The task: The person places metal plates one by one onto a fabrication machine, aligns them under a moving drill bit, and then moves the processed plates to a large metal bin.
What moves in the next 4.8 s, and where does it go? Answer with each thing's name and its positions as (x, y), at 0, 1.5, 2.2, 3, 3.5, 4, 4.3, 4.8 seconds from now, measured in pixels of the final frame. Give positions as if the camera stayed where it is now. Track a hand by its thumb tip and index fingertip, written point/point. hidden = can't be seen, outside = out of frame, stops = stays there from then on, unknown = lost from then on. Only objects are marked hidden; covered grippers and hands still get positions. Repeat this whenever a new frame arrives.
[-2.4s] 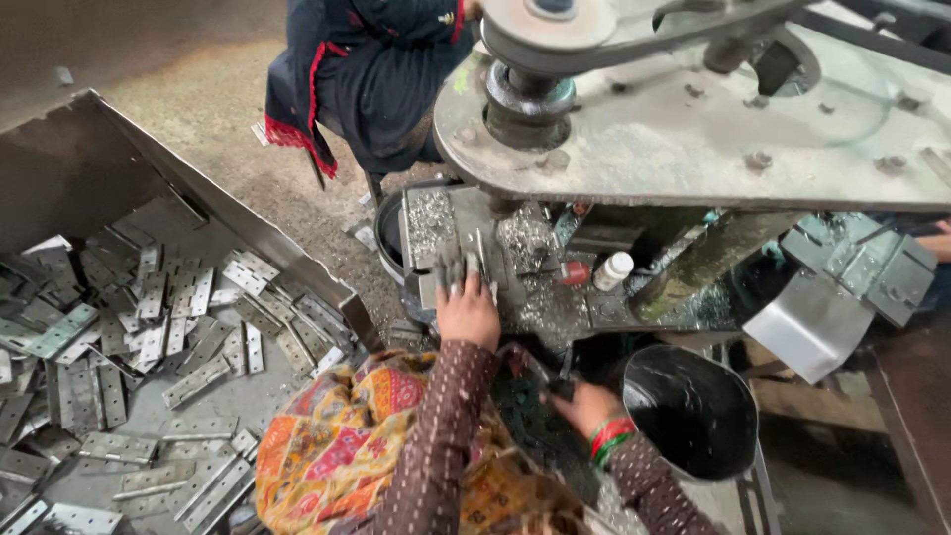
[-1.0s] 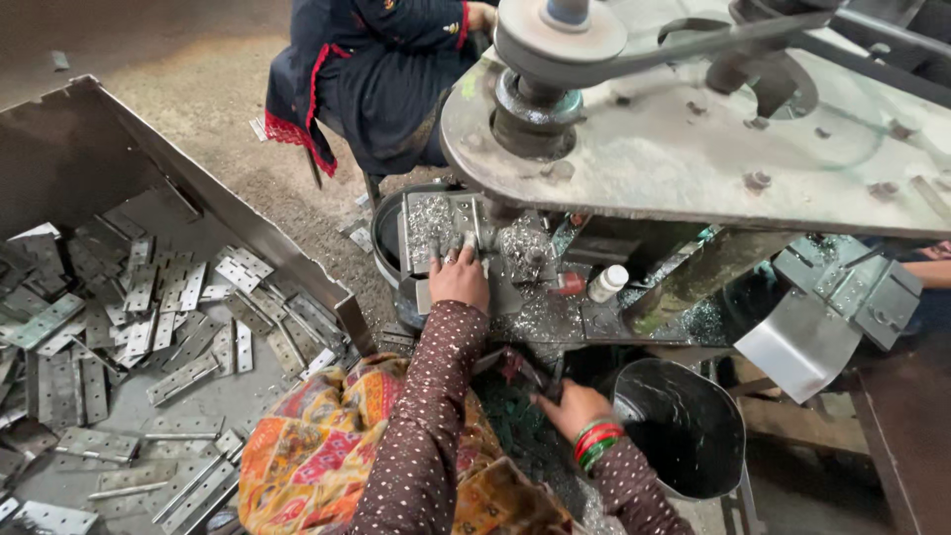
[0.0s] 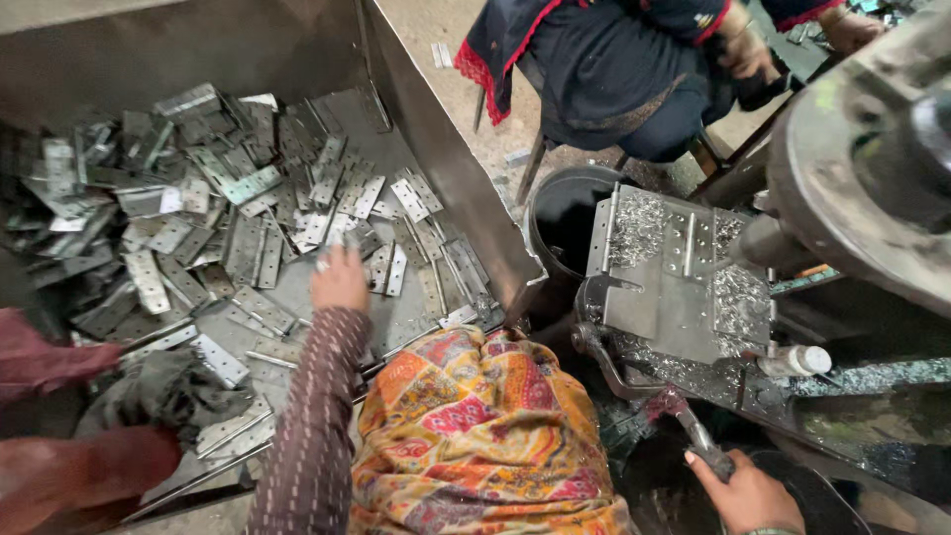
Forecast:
steel hinge plate with holes: (351, 238) (698, 335) (664, 308) (668, 307) (673, 302) (677, 290) (676, 283) (680, 269)
metal feed lever with dark grip: (707, 450) (694, 456) (690, 458) (674, 453) (672, 467) (666, 470) (681, 463) (681, 455)
left hand: (353, 268)/(352, 249) (693, 395)/(699, 365) (667, 349)/(660, 324) (663, 357)/(661, 331) (667, 354)/(663, 332) (672, 335)/(664, 324) (669, 324)/(661, 319) (669, 319)/(662, 318)
right hand: (693, 458)/(722, 468) (681, 467)/(719, 474) (679, 471)/(714, 476) (661, 468)/(690, 477) (658, 476)/(685, 480) (655, 473)/(680, 475) (665, 473)/(693, 479) (669, 469)/(695, 478)

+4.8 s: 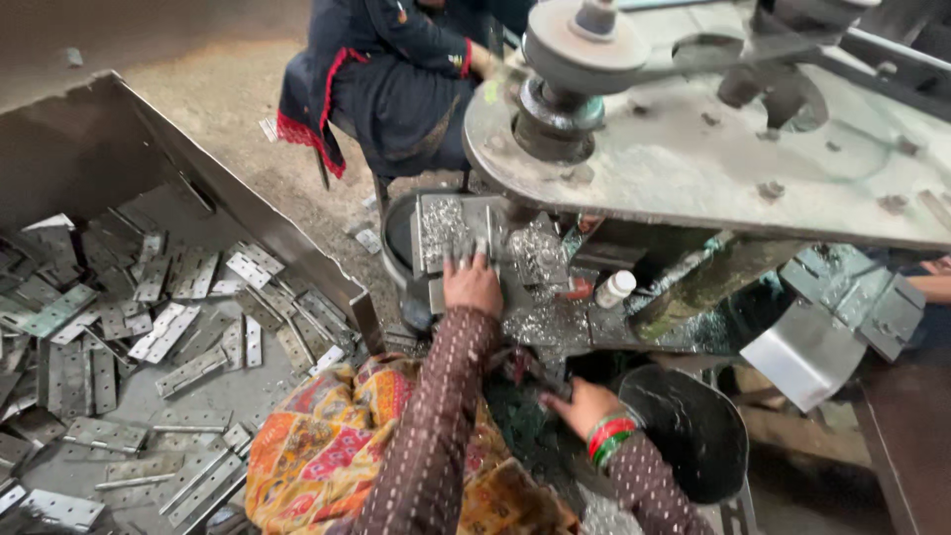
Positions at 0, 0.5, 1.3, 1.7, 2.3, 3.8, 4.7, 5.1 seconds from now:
steel hinge plate with holes: (484, 233) (484, 229) (497, 249) (484, 283) (488, 273) (485, 238) (489, 221) (489, 221)
metal feed lever with dark grip: (551, 386) (550, 404) (553, 387) (551, 389) (550, 389) (547, 404) (563, 378) (564, 364)
left hand: (489, 276)/(488, 278) (491, 269)/(489, 272) (521, 288)/(515, 274) (492, 305)/(455, 282) (498, 307)/(493, 291) (492, 281)/(488, 282) (474, 348)/(483, 334) (503, 410)/(502, 381)
right hand: (543, 402)/(570, 401) (539, 414)/(562, 411) (542, 399)/(574, 397) (542, 400)/(573, 398) (542, 406)/(571, 404) (538, 414)/(558, 407) (563, 391)/(583, 373) (539, 370)/(529, 356)

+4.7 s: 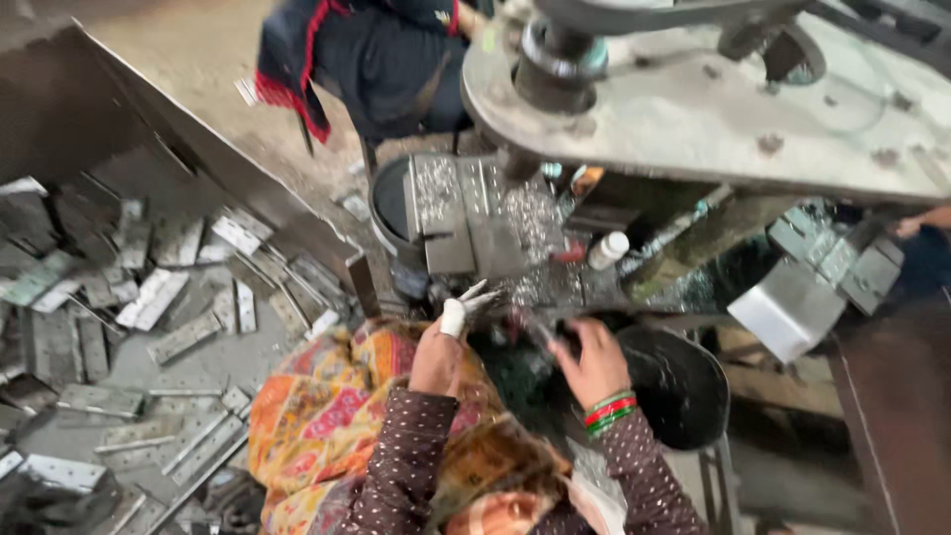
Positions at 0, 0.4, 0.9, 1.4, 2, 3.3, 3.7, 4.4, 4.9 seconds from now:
steel hinge plate with holes: (153, 299) (153, 299) (153, 299) (142, 304) (184, 324) (477, 236) (478, 231) (475, 232) (478, 220)
metal feed lever with dark grip: (553, 336) (553, 322) (554, 305) (584, 327) (572, 338) (542, 351) (540, 363) stops
left hand: (463, 311)/(472, 298) (497, 367)/(495, 339) (439, 325)/(424, 298) (169, 328)/(152, 316) (199, 347)/(171, 333) (489, 271)/(481, 257) (489, 271)/(482, 265) (489, 272)/(482, 264) (486, 259)/(480, 256)
right hand: (553, 349)/(572, 330) (532, 326)/(520, 314) (554, 314)/(563, 288) (577, 339)/(601, 322) (567, 349)/(596, 339) (539, 369)/(568, 360) (535, 372)/(563, 368) (527, 377)/(550, 374) (529, 379)/(549, 375)

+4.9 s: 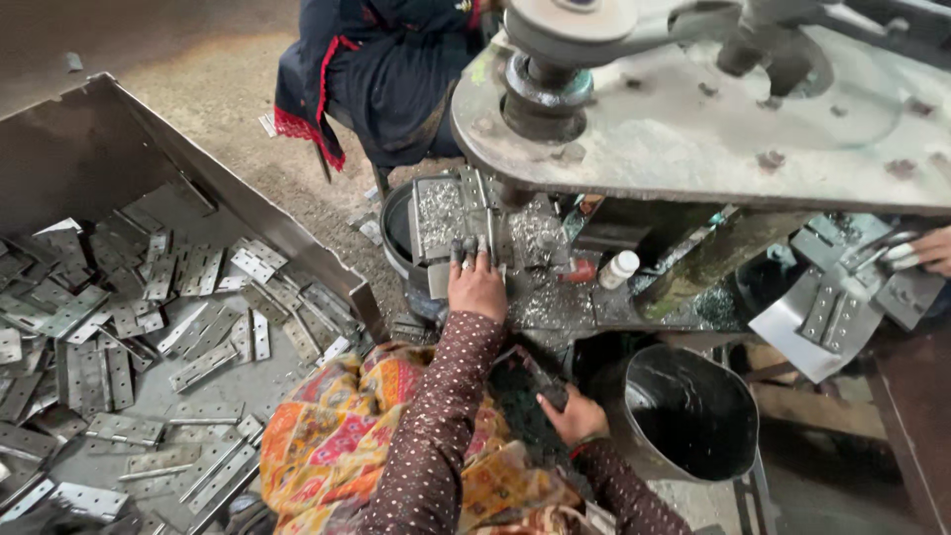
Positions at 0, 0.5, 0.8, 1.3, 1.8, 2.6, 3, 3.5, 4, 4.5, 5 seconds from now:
steel hinge plate with holes: (487, 238) (482, 228) (479, 230) (476, 216) (480, 216) (511, 282) (490, 262) (489, 256) (489, 248) (487, 242) (485, 225)
metal feed lever with dark grip: (548, 389) (549, 391) (554, 387) (552, 390) (544, 395) (557, 368) (557, 369) (555, 373) (549, 388) stops
left hand: (495, 276)/(490, 273) (488, 263)/(484, 260) (486, 269)/(484, 266) (484, 254)/(482, 257) (480, 255)/(480, 257) (509, 295)/(501, 279) (500, 286)/(482, 271) (504, 289)/(494, 283) (496, 285)/(491, 282) (496, 272)/(490, 274) (493, 261)/(488, 266)
right hand: (540, 398)/(561, 395) (540, 402)/(566, 393) (544, 397)/(568, 396) (542, 398)/(568, 398) (534, 403)/(556, 397) (549, 379)/(581, 379) (548, 382)/(582, 379) (548, 386)/(579, 385) (539, 394)/(562, 388) (540, 403)/(565, 395) (541, 402)/(561, 398)

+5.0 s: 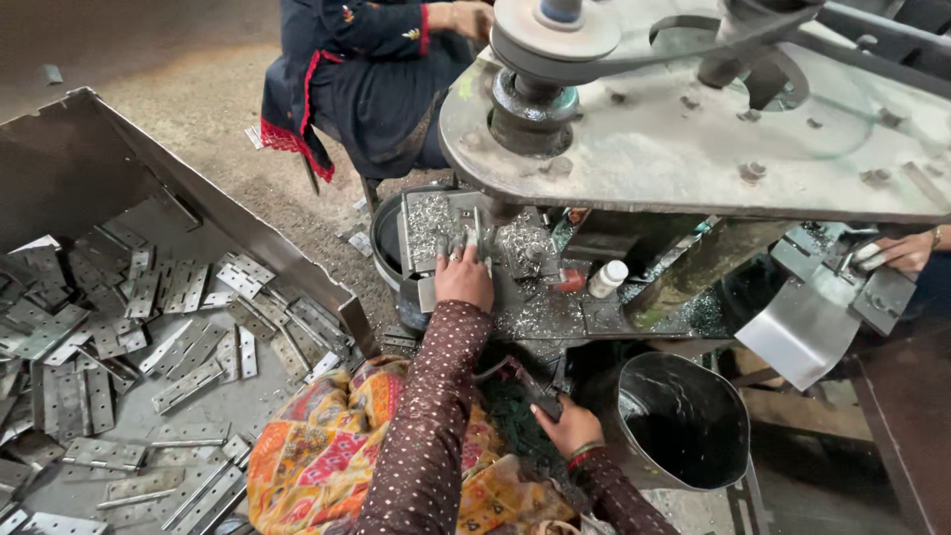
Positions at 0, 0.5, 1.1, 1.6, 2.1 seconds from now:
steel hinge plate with holes: (474, 233) (470, 225) (477, 219) (479, 207) (479, 207)
metal feed lever with dark grip: (545, 401) (547, 391) (550, 388) (556, 375) (574, 361)
left hand: (483, 268)/(478, 274) (483, 266)/(476, 267) (489, 260)/(482, 262) (445, 297)/(438, 273) (202, 358)/(186, 340)
right hand: (534, 409)/(554, 404) (538, 403)/(562, 401) (540, 399)/(567, 400) (546, 388)/(572, 389) (564, 375)/(597, 388)

